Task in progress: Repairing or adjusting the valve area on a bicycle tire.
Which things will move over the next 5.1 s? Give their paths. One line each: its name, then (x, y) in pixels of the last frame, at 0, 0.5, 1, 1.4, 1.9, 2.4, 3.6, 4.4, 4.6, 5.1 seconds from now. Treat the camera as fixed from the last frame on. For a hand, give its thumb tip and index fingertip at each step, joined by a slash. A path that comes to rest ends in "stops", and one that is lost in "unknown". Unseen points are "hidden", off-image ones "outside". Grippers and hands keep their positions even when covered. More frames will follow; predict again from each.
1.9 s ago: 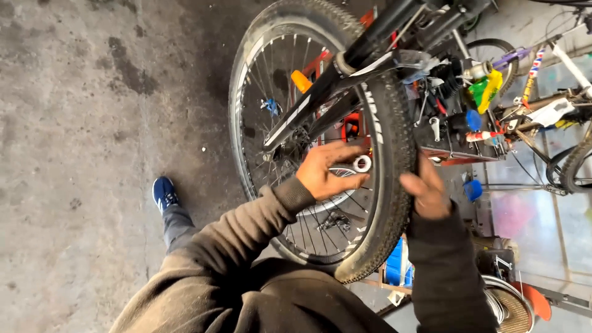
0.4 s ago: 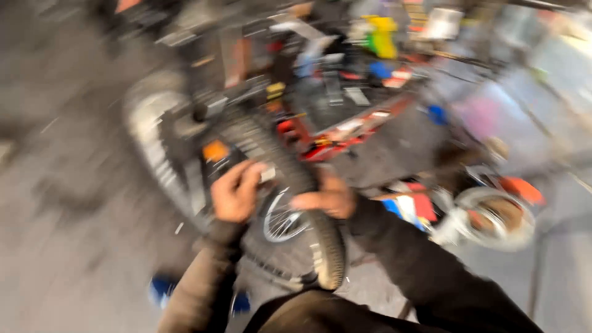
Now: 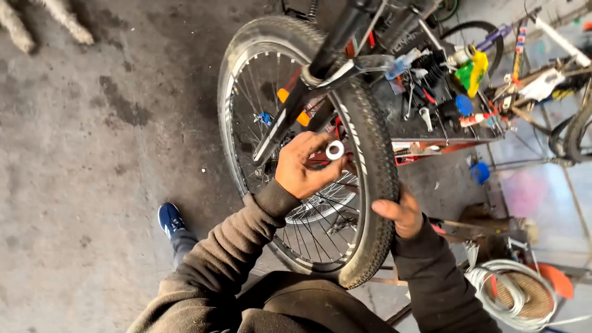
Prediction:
round silver spoke wrench: (335, 150) (345, 155) (349, 159) (349, 166) (352, 170) (348, 159) (346, 161) (346, 154) (355, 155) (356, 147)
bicycle front wheel with knobby tire and orange reflector: (307, 153) (305, 154) (307, 151) (306, 151) (306, 152) (310, 153) (303, 144) (313, 160) (320, 161) (323, 150)
left hand: (347, 161)/(337, 139) (346, 160)/(346, 143) (349, 164)/(348, 152) (351, 176)/(352, 155) (351, 173)/(353, 161) (352, 170)/(345, 150) (346, 167)/(349, 151) (352, 164)/(343, 142) (361, 170)/(348, 156) (357, 164)/(351, 136)
right hand: (378, 211)/(374, 176) (385, 222)/(380, 189) (372, 184)/(376, 160) (375, 200)/(377, 167) (372, 208)/(365, 172) (377, 224)/(365, 176) (379, 201)/(372, 171) (379, 179)/(374, 152) (387, 172)/(381, 153) (393, 159)/(384, 148)

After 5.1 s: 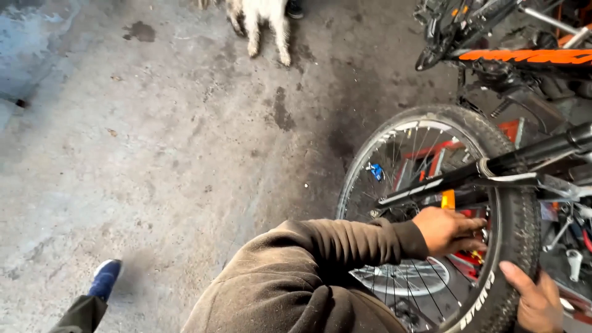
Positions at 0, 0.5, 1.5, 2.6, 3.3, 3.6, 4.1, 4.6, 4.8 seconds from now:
round silver spoke wrench: (483, 235) (485, 236) (488, 250) (480, 222) (483, 237) (482, 240) (477, 248) stops
bicycle front wheel with knobby tire and orange reflector: (435, 222) (438, 221) (441, 225) (443, 205) (435, 212) (428, 209) (432, 212) (435, 219) (433, 220)
left hand: (477, 250)/(480, 223) (484, 248)/(478, 235) (480, 256)/(489, 244) (480, 238)/(490, 209) (480, 248)/(492, 234) (472, 246)/(491, 234) (475, 249)/(479, 245) (468, 247)/(476, 242) (468, 265)/(477, 245)
right hand: (510, 271)/(504, 255) (511, 274)/(508, 263) (497, 301)/(503, 285) (479, 284)/(491, 263) (496, 286)/(510, 256) (486, 297)/(496, 268) (494, 308)/(499, 286) (485, 308)/(482, 261) (479, 309)/(478, 283)

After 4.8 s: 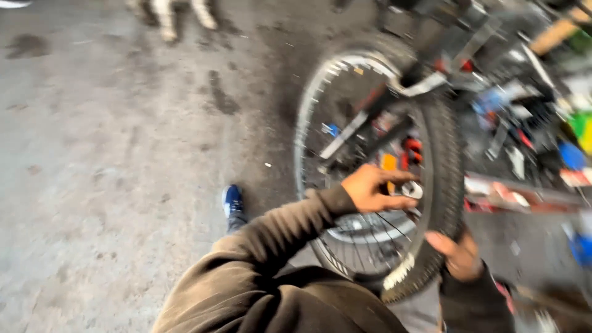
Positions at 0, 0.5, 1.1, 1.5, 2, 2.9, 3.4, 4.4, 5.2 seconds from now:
round silver spoke wrench: (413, 191) (405, 170) (412, 168) (410, 167) (407, 173) (405, 160) (409, 165) (401, 177) (404, 161)
bicycle front wheel with knobby tire and orange reflector: (377, 168) (371, 161) (376, 166) (373, 167) (369, 160) (369, 161) (368, 162) (364, 168) (366, 169)
left hand: (408, 206)/(414, 183) (407, 182)/(409, 157) (407, 183)/(413, 156) (404, 168)/(409, 163) (406, 177)/(413, 160) (407, 172)/(409, 147) (407, 171)/(413, 156) (412, 171)/(416, 174) (407, 176)/(408, 147)
right hand: (434, 240)/(430, 215) (431, 209)/(437, 179) (445, 212)/(442, 182) (441, 209)/(432, 187) (421, 217)/(430, 189) (432, 232)/(426, 188) (431, 206)/(441, 167) (423, 213)/(430, 187) (437, 196)/(438, 171)

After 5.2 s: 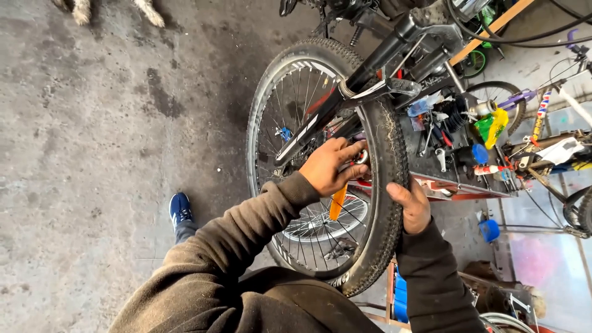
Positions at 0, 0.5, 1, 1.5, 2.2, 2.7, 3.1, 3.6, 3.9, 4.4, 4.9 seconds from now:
round silver spoke wrench: (361, 156) (363, 160) (364, 163) (363, 164) (363, 157) (366, 161) (363, 171) (359, 163) (362, 152) (365, 156) (363, 158)
bicycle front wheel with knobby tire and orange reflector: (327, 166) (332, 171) (327, 178) (330, 173) (330, 156) (327, 161) (328, 163) (325, 162) (334, 157) (332, 163) (328, 167)
left hand: (364, 170)/(364, 143) (360, 168)/(363, 154) (364, 161)/(368, 164) (361, 158)/(368, 158) (367, 169)/(365, 147) (365, 171)/(369, 159) (367, 185)/(368, 165) (365, 175)/(362, 160) (369, 169)/(364, 150) (367, 165)/(369, 151) (356, 166)/(365, 156)
right hand: (392, 189)/(391, 165) (400, 190)/(396, 174) (394, 201)/(379, 167) (396, 202)/(387, 176) (387, 225)/(378, 177) (391, 195)/(391, 166) (381, 197)/(381, 169) (375, 193)/(377, 170) (367, 196)/(378, 166) (378, 200)/(377, 179) (387, 192)/(382, 175)

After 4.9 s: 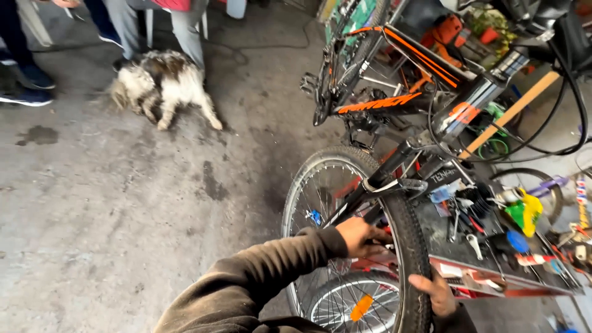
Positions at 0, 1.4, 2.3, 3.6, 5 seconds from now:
bicycle front wheel with knobby tire and orange reflector: (354, 250) (351, 236) (348, 239) (359, 245) (352, 244)
left hand: (381, 253)/(390, 243) (384, 260)/(383, 236) (384, 253)/(382, 230) (388, 250)/(393, 247) (391, 245)/(384, 229)
right hand: (416, 281)/(409, 262) (400, 276)/(395, 255) (414, 314)/(416, 280) (430, 303)/(426, 274) (414, 261)/(412, 243)

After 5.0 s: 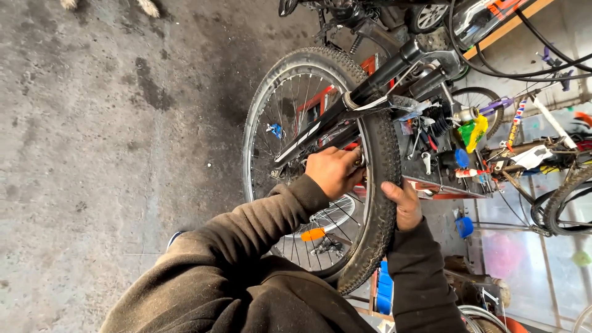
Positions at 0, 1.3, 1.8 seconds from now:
round silver spoke wrench: (360, 162) (361, 174) (363, 181)
left hand: (364, 172)/(358, 155) (360, 174)/(354, 160) (365, 198)/(359, 182)
right hand: (384, 186)/(383, 168) (385, 202)/(379, 179) (379, 214)/(377, 185)

